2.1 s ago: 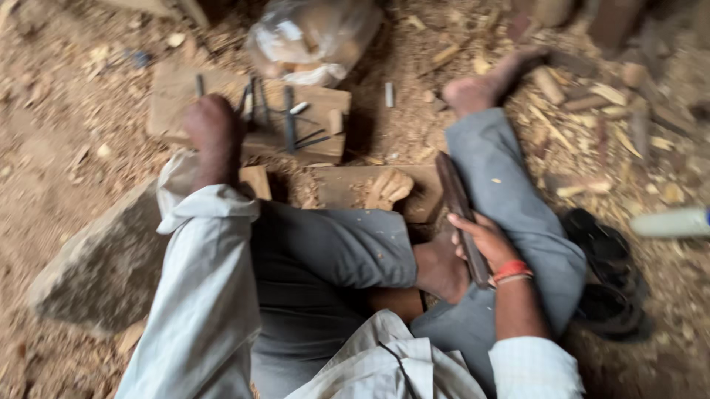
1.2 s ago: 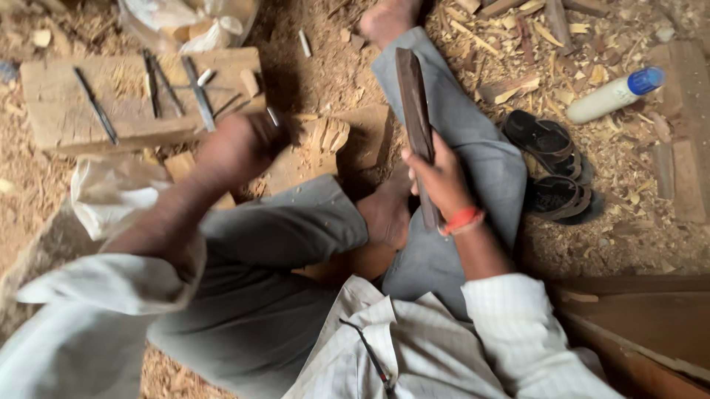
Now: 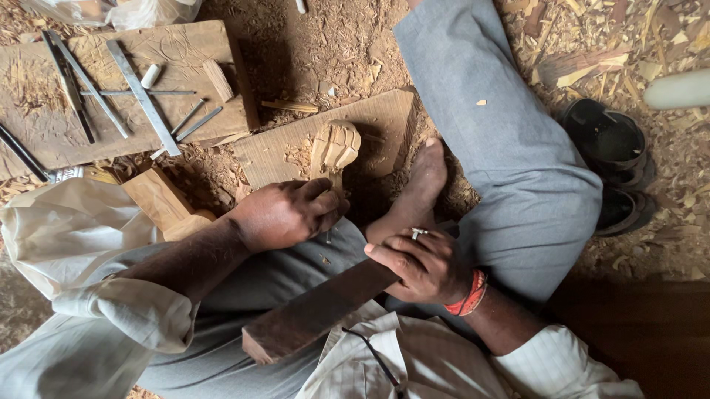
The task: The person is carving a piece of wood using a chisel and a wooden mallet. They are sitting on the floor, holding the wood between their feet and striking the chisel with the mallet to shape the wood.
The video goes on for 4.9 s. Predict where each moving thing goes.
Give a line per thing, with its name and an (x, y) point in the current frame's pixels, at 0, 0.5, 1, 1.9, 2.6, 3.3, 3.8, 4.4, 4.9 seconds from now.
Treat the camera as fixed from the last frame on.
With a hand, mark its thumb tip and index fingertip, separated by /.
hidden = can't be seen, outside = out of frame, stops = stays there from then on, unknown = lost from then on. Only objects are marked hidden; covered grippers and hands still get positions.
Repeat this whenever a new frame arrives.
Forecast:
dark wooden mallet stick: (338, 297) (343, 299) (352, 340) (352, 255) (345, 266) (344, 295) (346, 276) (391, 134) (409, 122)
flat wide-tipped steel chisel: (330, 219) (331, 210) (328, 217) (274, 172) (307, 199) (317, 212) (321, 207) (285, 113) (320, 98)
left hand: (315, 222)/(337, 204) (317, 216)/(336, 196) (316, 217)/(334, 205) (280, 154)/(298, 136) (309, 187)/(318, 173) (316, 207)/(330, 191) (297, 203)/(306, 190) (298, 122)/(306, 112) (320, 120)/(314, 112)
right hand: (374, 272)/(372, 244) (383, 274)/(376, 242) (365, 284)/(364, 277) (379, 257)/(381, 226) (383, 259)/(372, 228) (376, 275)/(368, 239) (378, 259)/(372, 231) (394, 172)/(408, 162) (404, 171)/(419, 140)

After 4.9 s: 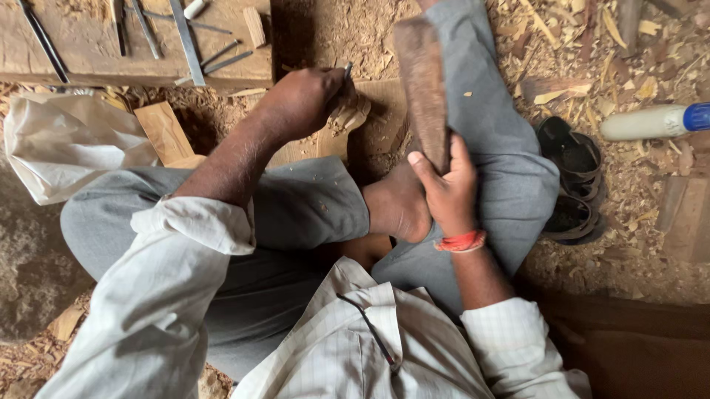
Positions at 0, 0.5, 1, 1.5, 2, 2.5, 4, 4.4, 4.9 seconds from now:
dark wooden mallet stick: (426, 111) (405, 79) (425, 155) (430, 152) (431, 158) (431, 145) (433, 152) (432, 147) (432, 144)
flat wide-tipped steel chisel: (345, 78) (345, 90) (274, 71) (235, 112) (234, 112) (217, 83) (42, 15) stops
left hand: (341, 97)/(337, 89) (337, 109)/(335, 98) (283, 68)/(285, 68) (239, 108)/(242, 100) (241, 110)/(240, 101) (226, 92)/(200, 66) (106, 27)/(88, 24) (97, 25)/(90, 21) (144, 31)/(154, 44)
right hand: (413, 154)/(430, 129) (415, 130)/(438, 75) (412, 166)/(417, 138) (415, 154)/(418, 148) (416, 155)/(418, 155) (416, 140)/(415, 140) stops

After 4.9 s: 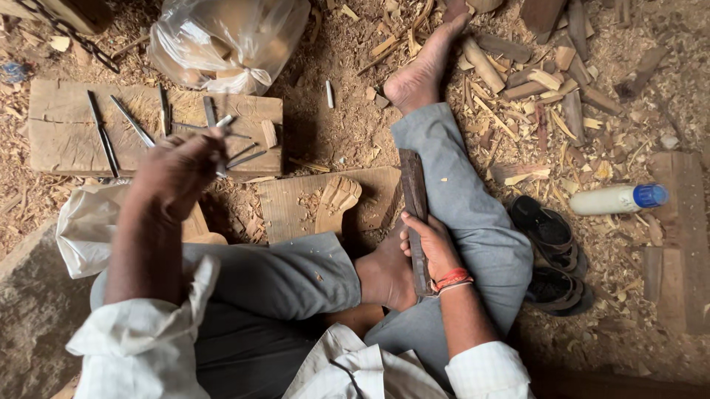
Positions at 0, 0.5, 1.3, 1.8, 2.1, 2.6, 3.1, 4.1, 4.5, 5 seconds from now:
flat wide-tipped steel chisel: (134, 123) (134, 123) (134, 123) (134, 123) (134, 123) (134, 123) (134, 123) (140, 124) (235, 128) (359, 175)
narrow steel gouge chisel: (219, 131) (284, 170) (295, 169) (343, 224) (345, 227) (304, 171) (123, 120) (199, 131) stops
left hand: (212, 135)/(215, 143) (291, 171)/(291, 178) (303, 180)/(303, 175) (341, 224)/(357, 209) (341, 230)/(353, 211) (318, 172)/(321, 167) (138, 124)/(133, 121) (154, 146)/(128, 157) (242, 145)/(240, 120) (354, 188)/(353, 176)

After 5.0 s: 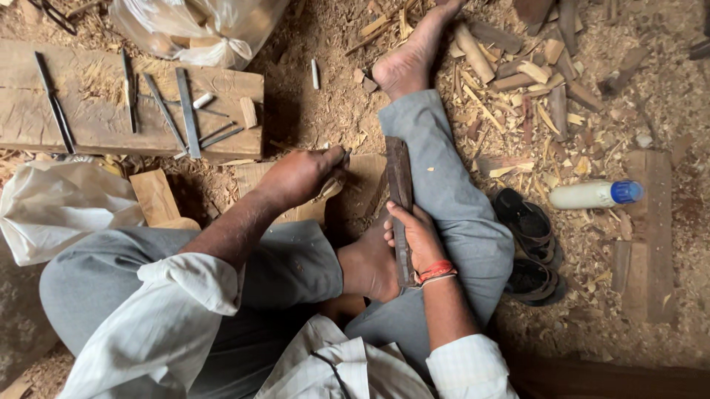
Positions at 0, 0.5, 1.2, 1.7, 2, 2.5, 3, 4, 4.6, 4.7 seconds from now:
dark wooden mallet stick: (402, 208) (404, 195) (383, 178) (423, 192) (410, 211) (433, 174) (433, 180) (394, 220) stops
flat wide-tipped steel chisel: (342, 161) (346, 163) (351, 170) (342, 161) (341, 151) (345, 152) (349, 166) (269, 181) (268, 189) (274, 188)
left hand: (337, 175)/(336, 162) (333, 174)/(342, 168) (339, 174)/(355, 170) (338, 182)/(335, 170) (338, 172)/(329, 153) (338, 175)/(331, 160) (332, 179)/(333, 168) (275, 173)/(278, 175) (275, 181)/(276, 171) (279, 179)/(282, 170)
right hand: (389, 205)/(389, 208) (389, 212)/(395, 197) (392, 240)/(405, 191) (396, 233)/(436, 194) (391, 239)/(422, 200) (403, 245)/(450, 205) (406, 229)/(459, 200) (385, 235)/(385, 223) (387, 228)/(386, 222) (387, 229)/(386, 222)

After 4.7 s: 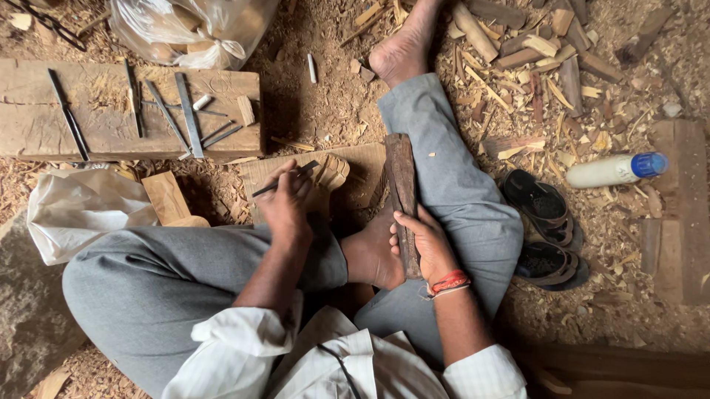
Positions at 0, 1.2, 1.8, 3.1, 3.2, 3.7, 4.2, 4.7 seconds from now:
dark wooden mallet stick: (404, 204) (267, 224) (297, 227) (293, 291) (292, 292) (435, 177) (433, 176) (448, 177)
flat wide-tipped steel chisel: (285, 178) (314, 182) (301, 190) (339, 185) (336, 184) (315, 168) (314, 173) (312, 179)
left hand: (290, 170)/(292, 161) (322, 175)/(323, 165) (308, 180)/(317, 169) (333, 217)/(336, 207) (329, 218)/(332, 208) (345, 209)/(311, 149) (317, 168)/(291, 146) (326, 176)/(299, 182)
right hand: (397, 216)/(396, 209) (334, 260)/(310, 239) (331, 278)/(339, 230) (340, 277)/(351, 253) (342, 276)/(352, 254) (400, 211)/(410, 203) (402, 207)/(413, 206) (408, 209)/(420, 208)

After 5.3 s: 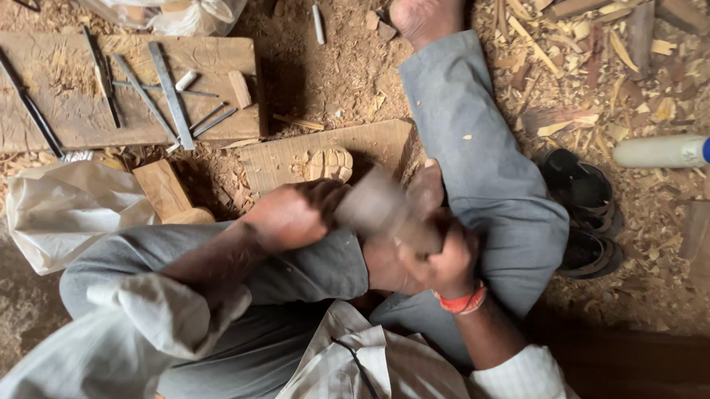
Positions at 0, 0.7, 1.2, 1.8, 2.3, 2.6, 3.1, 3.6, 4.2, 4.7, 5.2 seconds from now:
dark wooden mallet stick: (397, 216) (350, 336) (367, 247) (368, 242) (364, 227) (373, 280) (392, 303) (384, 294) (454, 129) (403, 161) (406, 152)
flat wide-tipped steel chisel: (327, 180) (336, 182) (336, 181) (338, 183) (340, 174) (336, 171) (347, 194) (348, 191) (301, 132) (36, 94) (77, 141)
left hand: (330, 212)/(352, 188) (328, 215)/(356, 196) (332, 211)/(356, 197) (328, 208)/(357, 190) (322, 203)/(353, 184) (321, 203)/(353, 179) (330, 214)/(362, 190) (332, 213)/(358, 184) (313, 138)/(316, 125) (42, 103)/(26, 89) (152, 93)/(148, 106)
right hand: (400, 237)/(426, 218) (374, 279)/(383, 266) (407, 239)/(416, 221) (412, 234)/(420, 219) (398, 241)/(409, 220) (404, 241)/(417, 234) (400, 246)/(420, 238) (399, 235)/(418, 230) (429, 178)/(437, 167) (402, 190)/(398, 150) (408, 186)/(408, 141)

